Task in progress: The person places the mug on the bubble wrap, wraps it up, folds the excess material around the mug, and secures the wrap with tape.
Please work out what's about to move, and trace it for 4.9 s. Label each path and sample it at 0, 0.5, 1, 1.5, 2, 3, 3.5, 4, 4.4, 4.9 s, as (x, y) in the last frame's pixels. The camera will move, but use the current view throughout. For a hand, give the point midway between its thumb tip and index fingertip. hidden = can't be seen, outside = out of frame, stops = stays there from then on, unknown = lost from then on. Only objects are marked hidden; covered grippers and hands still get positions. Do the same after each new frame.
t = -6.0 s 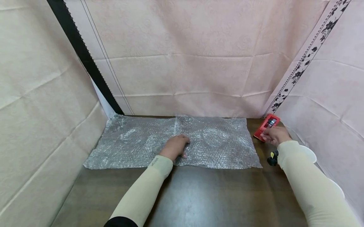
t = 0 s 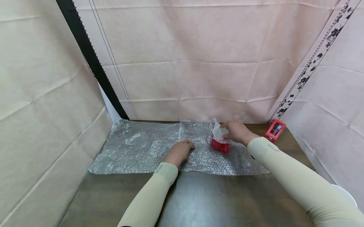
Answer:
bubble wrap sheet: (216, 155) (216, 155) (218, 156) (218, 154) (232, 155) (231, 149) (233, 150) (230, 149) (228, 147) (224, 143)
left hand: (192, 154) (192, 154) (180, 155) (183, 152) (210, 132) (215, 138) (217, 140) (215, 134) (201, 129) (195, 134)
right hand: (219, 133) (218, 134) (218, 134) (218, 133) (218, 133) (222, 130) (227, 133) (226, 136) (222, 138) (219, 135)

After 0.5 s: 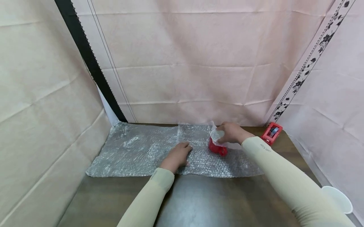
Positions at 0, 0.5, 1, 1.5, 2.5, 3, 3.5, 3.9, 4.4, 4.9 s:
bubble wrap sheet: (214, 156) (215, 157) (215, 156) (227, 156) (227, 150) (229, 151) (226, 150) (224, 148) (220, 145) (221, 146)
left hand: (190, 156) (178, 157) (182, 154) (208, 134) (213, 140) (215, 142) (212, 136) (199, 132) (194, 136) (187, 134)
right hand: (216, 136) (216, 136) (216, 135) (215, 135) (220, 132) (224, 135) (223, 138) (219, 140) (217, 137) (215, 138)

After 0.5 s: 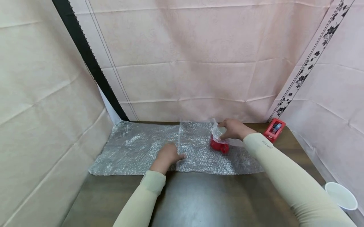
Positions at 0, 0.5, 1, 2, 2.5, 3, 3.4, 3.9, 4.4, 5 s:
bubble wrap sheet: (216, 154) (215, 153) (227, 153) (226, 148) (228, 148) (226, 147) (224, 146) (220, 142) (220, 144) (225, 147)
left hand: (179, 155) (183, 152) (209, 131) (214, 137) (216, 139) (214, 133) (200, 129) (195, 134) (188, 132) (210, 133)
right hand: (217, 133) (217, 133) (217, 133) (221, 130) (226, 133) (224, 135) (221, 137) (218, 134) (216, 136) (214, 138)

